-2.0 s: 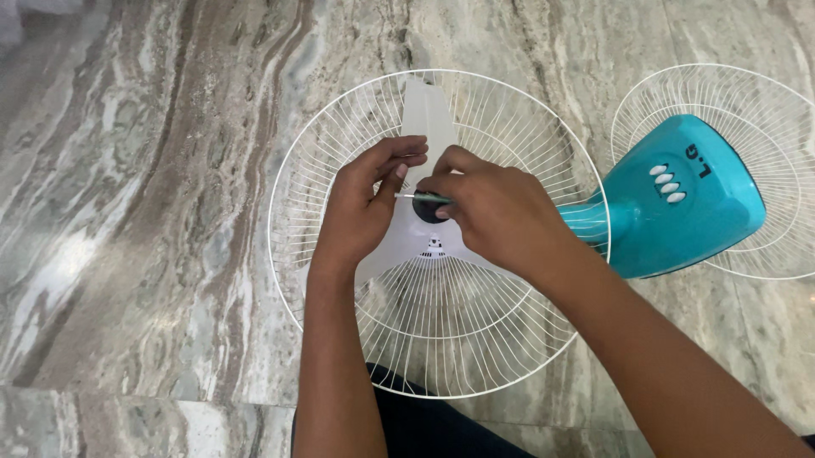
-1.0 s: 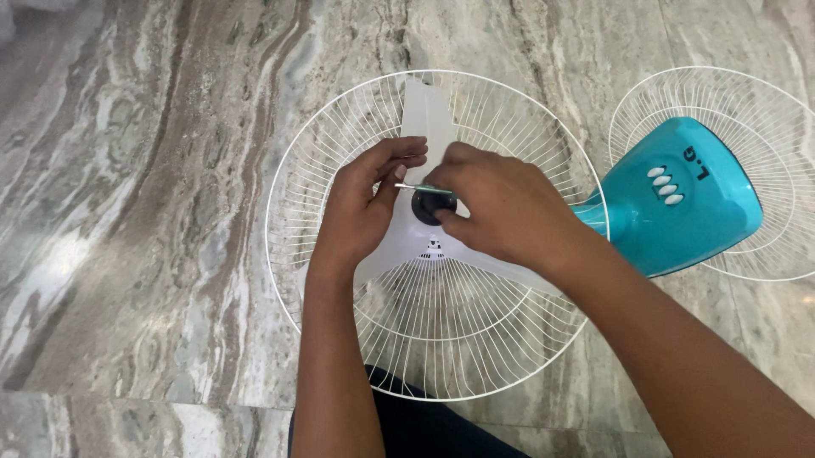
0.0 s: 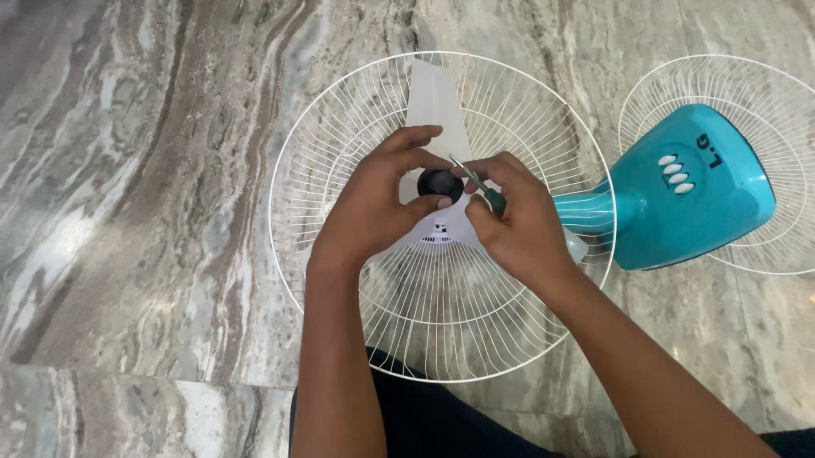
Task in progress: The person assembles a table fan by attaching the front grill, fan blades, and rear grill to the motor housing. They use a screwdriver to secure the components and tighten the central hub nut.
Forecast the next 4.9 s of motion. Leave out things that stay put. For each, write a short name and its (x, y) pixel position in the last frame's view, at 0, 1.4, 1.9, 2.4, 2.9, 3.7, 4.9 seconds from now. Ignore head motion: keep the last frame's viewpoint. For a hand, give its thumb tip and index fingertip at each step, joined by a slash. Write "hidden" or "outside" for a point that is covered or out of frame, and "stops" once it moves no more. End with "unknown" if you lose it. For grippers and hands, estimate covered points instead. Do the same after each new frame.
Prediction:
green-handled screwdriver: (480, 186) (447, 178) (460, 166) (442, 186) (448, 170) (429, 187) (425, 175)
left hand: (448, 209)/(450, 168) (454, 241)/(425, 102) (455, 242)/(426, 102) (456, 244)/(435, 115) (458, 243)/(429, 109) (456, 244)/(425, 104) (457, 243)/(412, 98)
right hand: (477, 202)/(462, 173) (439, 205)/(438, 175) (442, 203)/(446, 174) (450, 207)/(437, 188) (439, 210)/(453, 182) (434, 213)/(432, 194) (437, 213)/(460, 189)

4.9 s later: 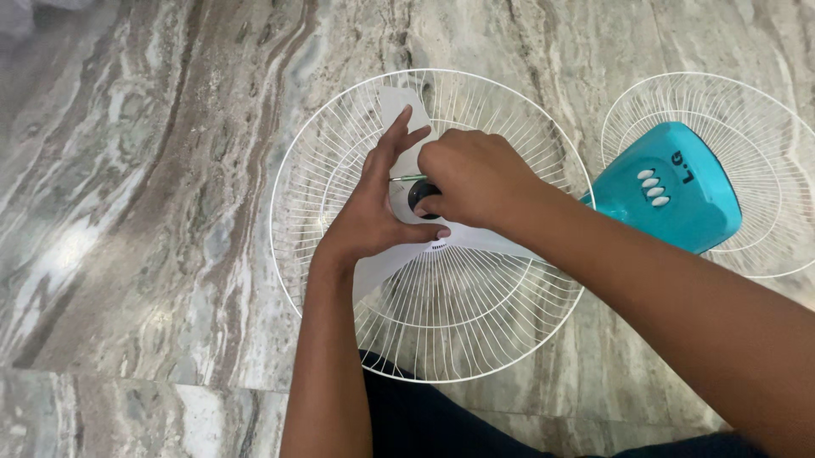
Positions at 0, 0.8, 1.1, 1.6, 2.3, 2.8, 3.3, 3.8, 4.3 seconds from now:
teal and white table fan: (484, 223) (482, 223) (480, 224) (478, 207) (484, 225) stops
green-handled screwdriver: (418, 178) (411, 190) (416, 186) (602, 123) (721, 138) (700, 133) (699, 134) hidden hidden
black hub nut: (425, 198) (423, 200) (423, 201) (423, 188) (423, 217) (426, 206) stops
left hand: (447, 242)/(406, 107) (446, 238)/(397, 103) (447, 236)/(398, 101) (313, 173)/(246, 143) (287, 175)/(301, 179) (289, 172)/(303, 177) stops
right hand: (429, 214)/(451, 192) (436, 211)/(440, 194) (434, 213)/(439, 194) (591, 133)/(593, 128) (641, 202)/(724, 136) (646, 191)/(703, 131) (646, 208)/(708, 135) (644, 225)/(704, 130) (650, 228)/(681, 123)

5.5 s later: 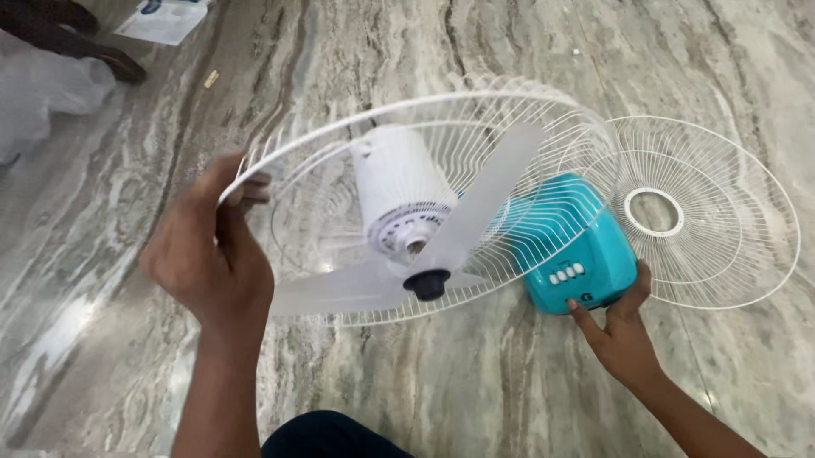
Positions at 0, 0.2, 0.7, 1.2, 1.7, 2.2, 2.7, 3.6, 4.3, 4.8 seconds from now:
teal and white table fan: (439, 214) (450, 184) (486, 195) (454, 180) (449, 186) (440, 178) (412, 178) (435, 171) (430, 138) (436, 166)
green-handled screwdriver: hidden hidden (555, 272) hidden hidden hidden (536, 215) (528, 206) (537, 212) (547, 214)
black hub nut: (427, 284) (437, 259) (419, 228) (381, 211) (366, 211) hidden hidden hidden (352, 106) hidden
left hand: (228, 175)/(239, 157) (358, 44)/(377, 23) (488, 89)/outside (451, 271)/(434, 243) (486, 273)/(462, 248) (492, 281)/(467, 247) (473, 246)/(448, 207) (512, 240)/(492, 217) (497, 247)/(453, 218) (515, 272)/(466, 234)
right hand: (571, 305)/(639, 260) (532, 327)/(564, 278) (529, 275)/(534, 246) (536, 236)/(528, 222) (511, 236)/(512, 217) (507, 219)/(516, 202) (505, 220)/(509, 201) (522, 210)/(517, 185) (529, 219)/(526, 199) (534, 213)/(526, 197)

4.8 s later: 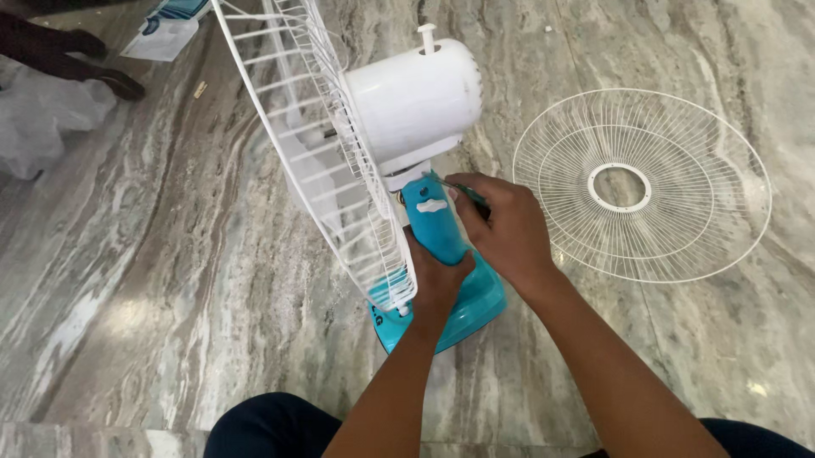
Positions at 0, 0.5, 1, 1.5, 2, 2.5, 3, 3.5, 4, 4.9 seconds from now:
green-handled screwdriver: (469, 195) (469, 199) (458, 200) (455, 199) (440, 197) (450, 202) (453, 202) (432, 195) hidden hidden
black hub nut: hidden hidden hidden hidden hidden hidden hidden hidden (281, 157) (291, 142)
left hand: (473, 255)/(424, 222) (469, 255)/(421, 219) (472, 255)/(428, 222) (476, 254)/(428, 223) (482, 253)/(428, 221) (482, 248)/(429, 220) (484, 251)/(430, 217) (482, 247)/(424, 219) (476, 240)/(424, 215) (470, 238)/(430, 215)
right hand: (453, 195)/(449, 181) (451, 200)/(451, 194) (448, 203)/(450, 195) (446, 203)/(448, 198) (441, 203)/(446, 200) (445, 197)/(446, 200) (446, 208)/(454, 191) (439, 212)/(438, 196) (447, 208)/(451, 206) (418, 186)/(436, 199)

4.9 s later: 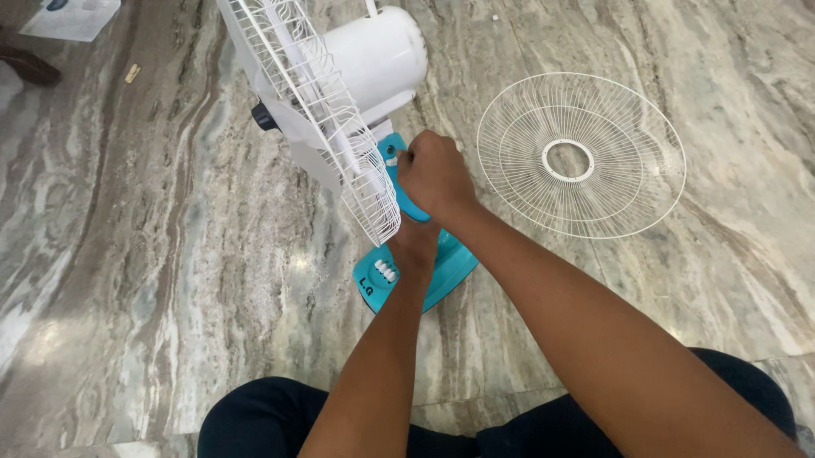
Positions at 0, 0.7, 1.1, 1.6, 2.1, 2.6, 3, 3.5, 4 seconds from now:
teal and white table fan: (364, 121) (370, 120) (373, 117) (371, 120) (371, 120) (372, 118) (379, 122) (401, 130) (400, 136)
green-handled screwdriver: hidden hidden hidden hidden hidden hidden hidden (484, 195) (525, 209)
black hub nut: (264, 116) (272, 106) (279, 93) (275, 98) (278, 96) (279, 94) (290, 89) hidden hidden
left hand: (445, 206)/(405, 187) (451, 210)/(400, 186) (448, 210)/(397, 179) (450, 209)/(401, 180) (451, 211)/(402, 181) (449, 208)/(398, 185) (454, 213)/(402, 182) (440, 242)/(399, 188) (441, 249)/(396, 196)
right hand: (400, 156)/(417, 169) (409, 151)/(412, 166) (420, 157)/(424, 155) (428, 168)/(428, 164) (411, 157)/(419, 163) (408, 152)/(412, 165) (409, 145)/(419, 155) (477, 196)/(476, 204) (527, 209)/(515, 219)

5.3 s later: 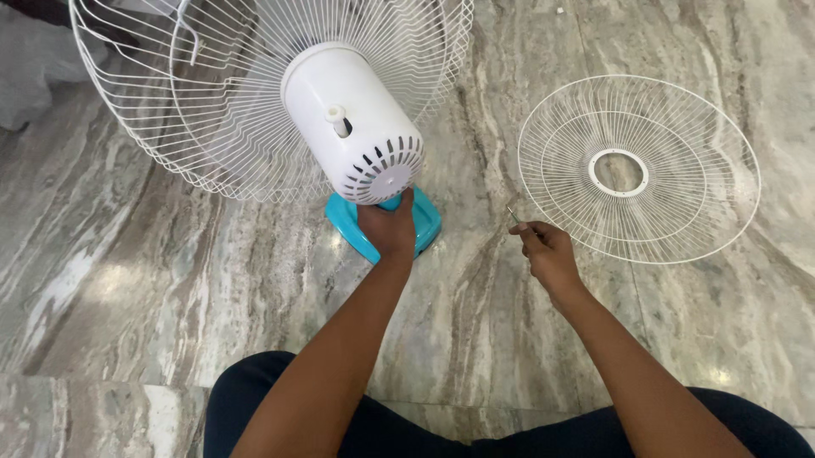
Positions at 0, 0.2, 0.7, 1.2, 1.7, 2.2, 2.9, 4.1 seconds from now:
teal and white table fan: (350, 134) (361, 117) (406, 115) (407, 114) (407, 112) (407, 115) (357, 138) (291, 198)
green-handled screwdriver: (522, 225) (517, 226) (514, 227) (513, 228) (501, 228) (508, 223) (513, 219) (524, 217)
left hand: (412, 191)/(379, 181) (414, 189)/(390, 170) (421, 211)/(424, 175) (423, 211)/(422, 173) (425, 209)/(422, 171) (421, 213)/(421, 177) (410, 217)/(393, 197) (412, 233)/(350, 209)

